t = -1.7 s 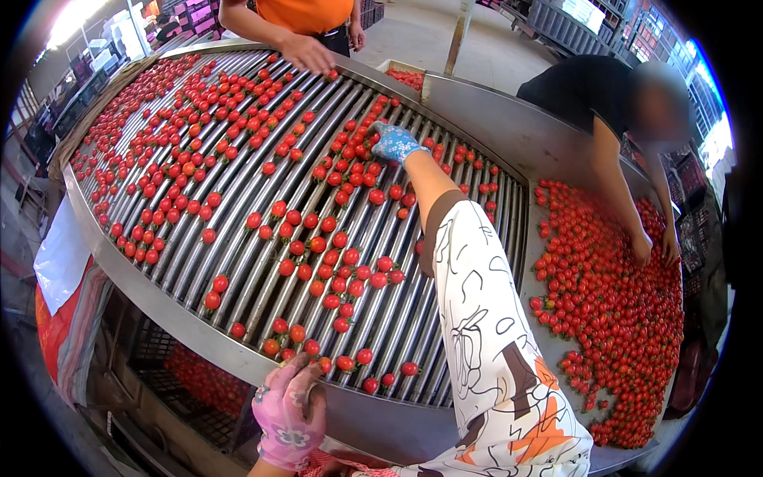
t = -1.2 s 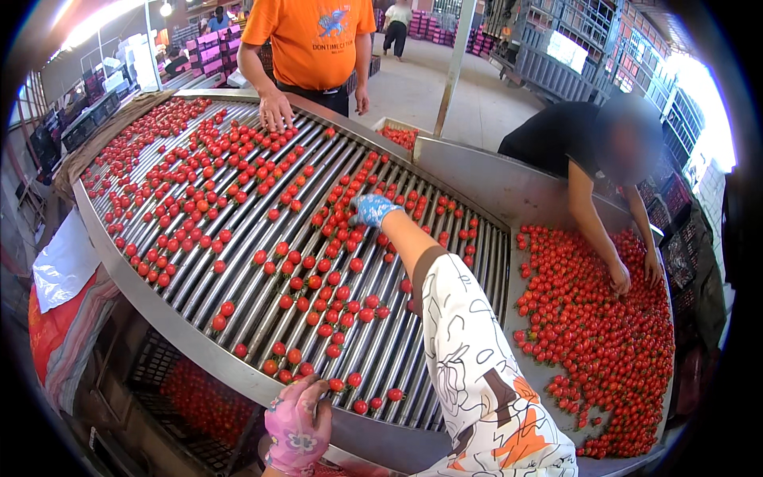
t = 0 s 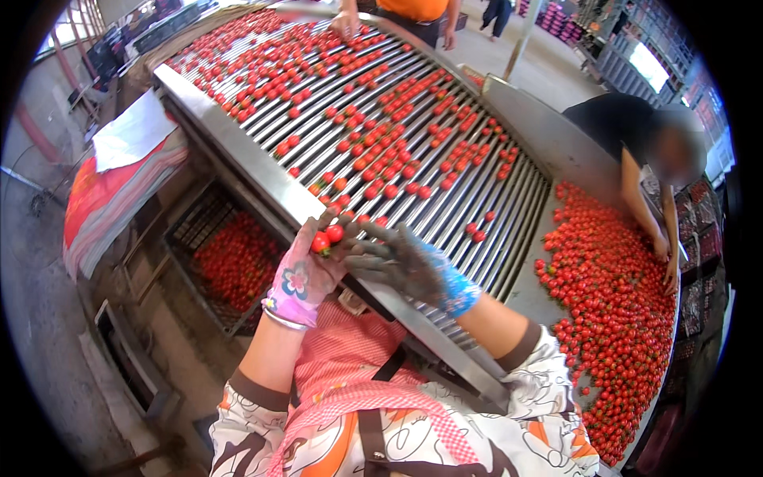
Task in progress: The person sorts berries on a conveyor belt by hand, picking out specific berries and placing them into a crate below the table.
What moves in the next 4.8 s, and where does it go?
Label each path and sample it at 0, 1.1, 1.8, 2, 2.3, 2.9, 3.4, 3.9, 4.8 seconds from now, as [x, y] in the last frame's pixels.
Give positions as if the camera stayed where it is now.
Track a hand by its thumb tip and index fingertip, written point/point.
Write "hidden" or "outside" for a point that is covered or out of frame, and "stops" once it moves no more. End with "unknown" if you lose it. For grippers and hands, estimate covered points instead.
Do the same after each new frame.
left hand: [323, 227]/[336, 214] [321, 224]/[319, 205] [409, 250]/[408, 237] [407, 254]/[406, 242] [411, 251]/[406, 222] [304, 272]/[301, 260] [320, 216]/[310, 185] [404, 246]/[407, 229] [428, 274]/[432, 260]
right hand: [407, 222]/[360, 231] [577, 369]/[599, 363] [420, 176]/[414, 157] [404, 170]/[399, 161] [401, 188]/[403, 179] [480, 313]/[473, 304] [526, 343]/[524, 329] [519, 351]/[518, 332] [459, 318]/[467, 299]

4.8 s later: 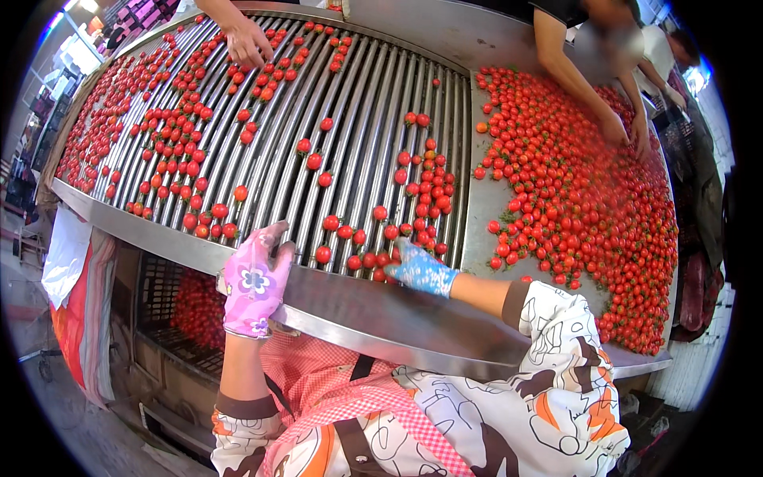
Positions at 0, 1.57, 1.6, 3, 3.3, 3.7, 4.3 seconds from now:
left hand: [284, 248]/[281, 228] [291, 247]/[286, 225] [291, 244]/[286, 224] [297, 234]/[289, 224] [297, 234]/[290, 214] [300, 232]/[292, 220] [301, 231]/[293, 228]
right hand: [385, 271]/[392, 239] [321, 267]/[314, 247] [331, 263]/[324, 245] [355, 187]/[363, 173] [293, 229]/[299, 224] [405, 237]/[391, 212] [360, 146]/[359, 140]

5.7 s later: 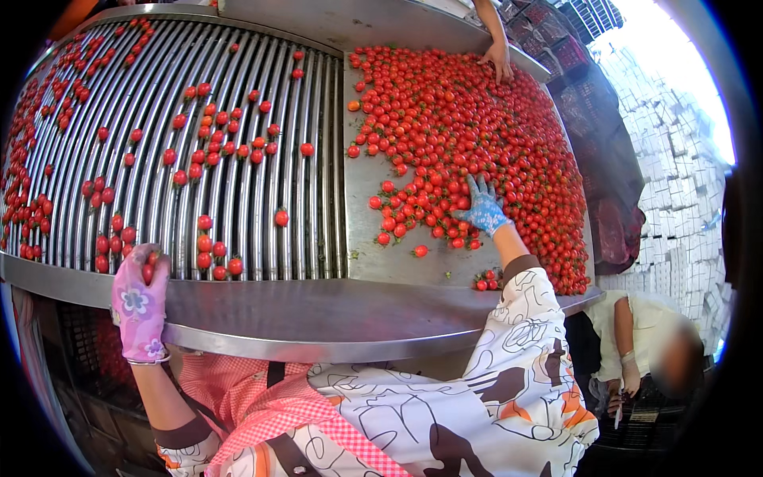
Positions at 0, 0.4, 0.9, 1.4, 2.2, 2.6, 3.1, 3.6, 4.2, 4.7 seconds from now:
red cherry tomato: [148, 273] [149, 269] [151, 271] [157, 266] [170, 263] [245, 246] [219, 277] [129, 367] hidden hidden
red cherry tomato: [153, 258] [154, 255] [155, 257] [162, 253] [175, 251] [248, 226] [153, 321] [121, 360] hidden hidden
red cherry tomato: hidden hidden hidden hidden [390, 208] [328, 154] hidden hidden hidden hidden
left hand: [159, 261]/[151, 252] [159, 259]/[152, 251] [159, 259]/[153, 250] [167, 255]/[158, 244] [179, 252]/[172, 243] [235, 202]/[253, 196] [187, 260]/[190, 232] [106, 364]/[108, 351] [148, 278]/[134, 248] [527, 371]/[557, 330]
right hand: [450, 213]/[466, 174] [409, 198]/[404, 189] [416, 182]/[411, 169] [390, 171]/[388, 156] [390, 213]/[395, 207] [325, 167]/[321, 159] [234, 290]/[200, 232] [445, 201]/[457, 182] [315, 184]/[313, 172] [337, 155]/[341, 147]

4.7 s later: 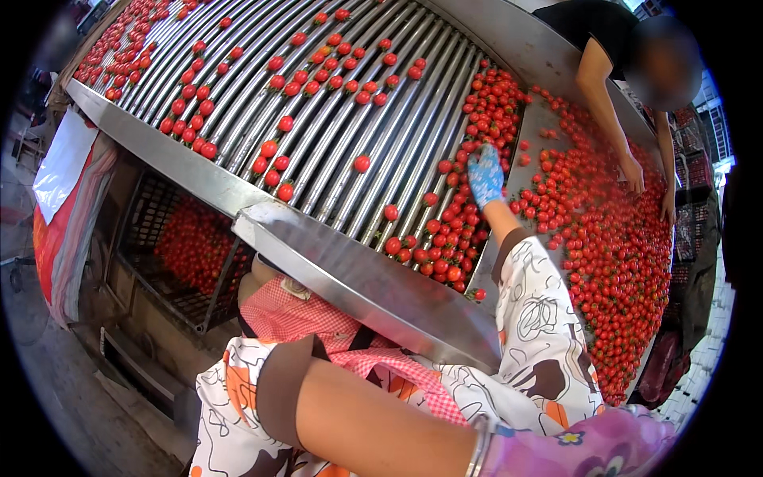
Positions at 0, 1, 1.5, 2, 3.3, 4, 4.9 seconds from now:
left hand: outside/[608, 468] [393, 159]/[412, 152] [324, 181]/[324, 167] [330, 182]/[332, 169] [349, 191]/[351, 179] [367, 223]/[372, 211] [378, 246]/[388, 234]
right hand: [472, 158]/[479, 151] [460, 150]/[450, 129] [393, 248]/[376, 214] [420, 179]/[425, 146] [438, 223]/[441, 196] [438, 150]/[449, 127] [447, 76]/[456, 59]

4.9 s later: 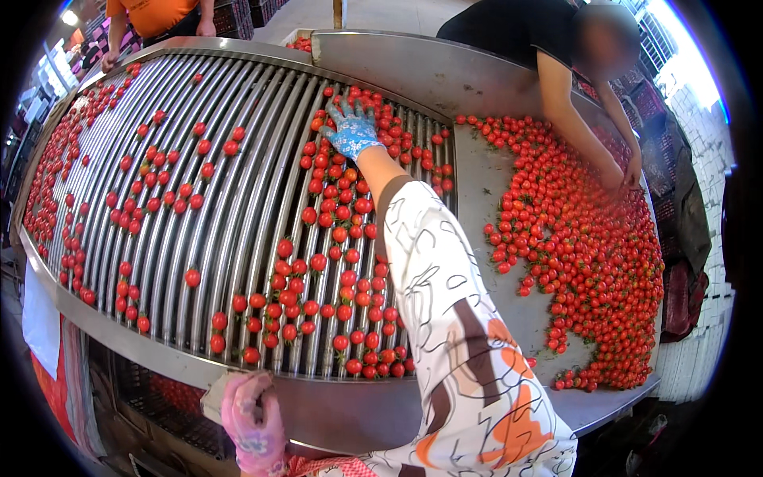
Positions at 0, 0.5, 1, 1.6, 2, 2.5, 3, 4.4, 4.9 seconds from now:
left hand: [265, 392]/[265, 383] [278, 386]/[279, 377] [282, 382]/[283, 375] [305, 397]/[306, 386] [312, 387]/[315, 380] [317, 378]/[321, 374] [318, 378]/[321, 374] [252, 403]/[237, 382] [181, 411]/[176, 409]
right hand: [324, 129]/[331, 103] [442, 158]/[450, 147] [389, 154]/[388, 138] [352, 121]/[358, 104] [403, 161]/[412, 141] [390, 343]/[382, 305] [343, 349]/[326, 321] [398, 335]/[383, 311] [356, 321]/[347, 294]

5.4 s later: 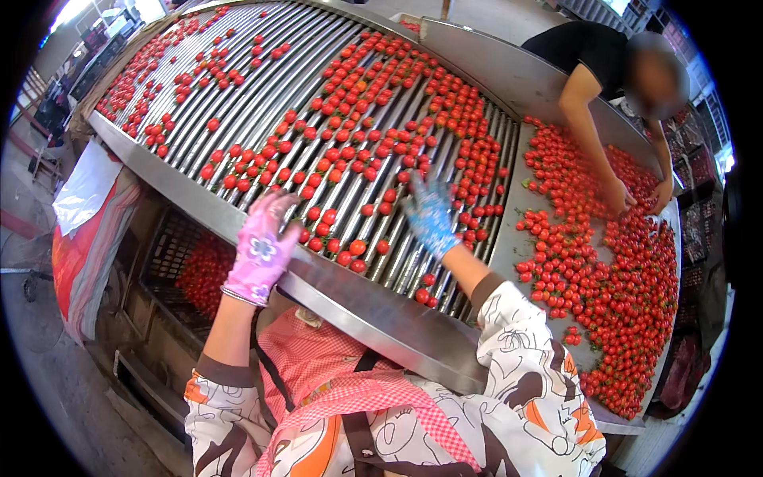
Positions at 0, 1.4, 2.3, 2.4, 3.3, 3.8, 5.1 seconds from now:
left hand: [292, 223]/[290, 199] [333, 238]/[330, 219] [352, 256]/[354, 242] [352, 254]/[354, 241] [362, 251]/[359, 236] [369, 250]/[366, 241] [394, 261]/[392, 258]
right hand: [399, 205]/[406, 175] [424, 212]/[429, 186] [454, 102]/[450, 96] [453, 103]/[450, 97] [412, 271]/[411, 237] [439, 213]/[451, 185] [477, 258]/[484, 229]

